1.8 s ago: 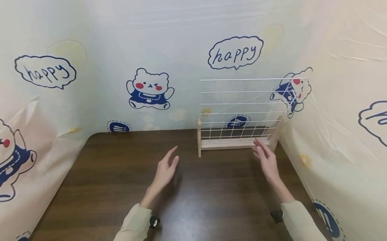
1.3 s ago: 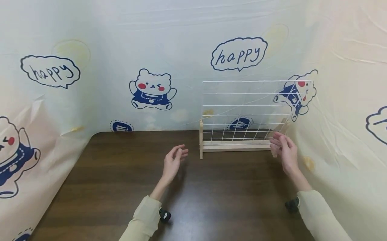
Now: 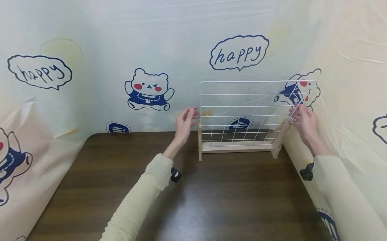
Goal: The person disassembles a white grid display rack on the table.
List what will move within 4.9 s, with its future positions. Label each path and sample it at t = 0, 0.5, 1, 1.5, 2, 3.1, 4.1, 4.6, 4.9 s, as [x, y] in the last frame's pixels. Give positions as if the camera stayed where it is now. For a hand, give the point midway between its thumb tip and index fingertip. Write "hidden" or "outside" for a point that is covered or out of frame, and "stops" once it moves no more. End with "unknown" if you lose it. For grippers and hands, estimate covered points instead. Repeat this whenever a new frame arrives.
white wire grid panel: [247, 116] [247, 115] [247, 115] [247, 116] [247, 116] [248, 114] [248, 111] [249, 108] [248, 107]
left hand: [189, 108] [194, 107] [196, 108] [196, 108] [196, 107] [197, 104] [196, 100] [196, 96] [196, 95]
right hand: [293, 105] [294, 105] [294, 105] [293, 105] [294, 105] [297, 102] [297, 98] [300, 95] [301, 92]

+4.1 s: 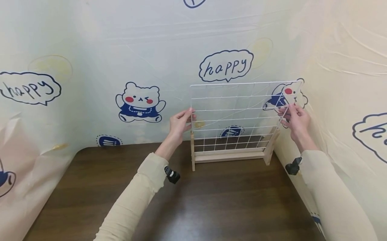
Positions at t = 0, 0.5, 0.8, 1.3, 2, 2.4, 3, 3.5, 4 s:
white wire grid panel: [237, 118] [238, 116] [238, 115] [239, 113] [240, 111] [240, 110] [241, 108] [241, 106] [243, 101]
left hand: [187, 110] [187, 107] [187, 105] [187, 103] [187, 100] [187, 98] [187, 97] [186, 94] [186, 89]
right hand: [282, 105] [284, 102] [285, 100] [287, 97] [289, 94] [290, 94] [287, 90] [289, 87] [293, 81]

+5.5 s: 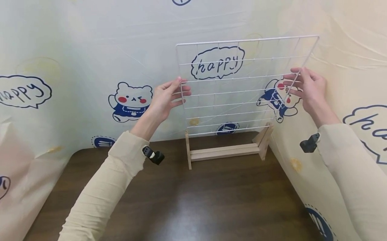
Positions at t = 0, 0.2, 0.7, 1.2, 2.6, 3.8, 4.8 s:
white wire grid panel: [237, 91] [237, 89] [237, 86] [240, 86] [224, 109] [199, 138] [178, 152]
left hand: [178, 80] [177, 78] [178, 75] [179, 72] [166, 87] [143, 111] [126, 125]
right hand: [291, 68] [290, 66] [291, 62] [295, 60] [271, 86] [242, 111] [220, 125]

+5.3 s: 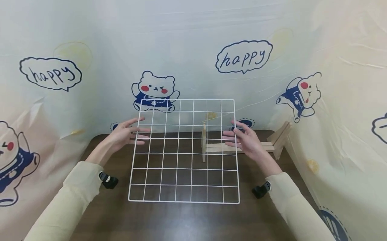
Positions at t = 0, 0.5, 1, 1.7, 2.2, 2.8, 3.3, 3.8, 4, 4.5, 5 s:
white wire grid panel: [186, 147] [171, 152] [161, 156] [152, 154] [150, 158] [152, 158] [153, 158] [154, 161] [155, 162] stops
left hand: [135, 122] [122, 125] [113, 134] [106, 138] [103, 141] [103, 141] [105, 145] [108, 154] [108, 157] [111, 158] [112, 158]
right hand: [227, 125] [212, 129] [202, 138] [192, 142] [189, 147] [190, 149] [190, 149] [191, 152] [192, 155] [192, 158] [191, 158]

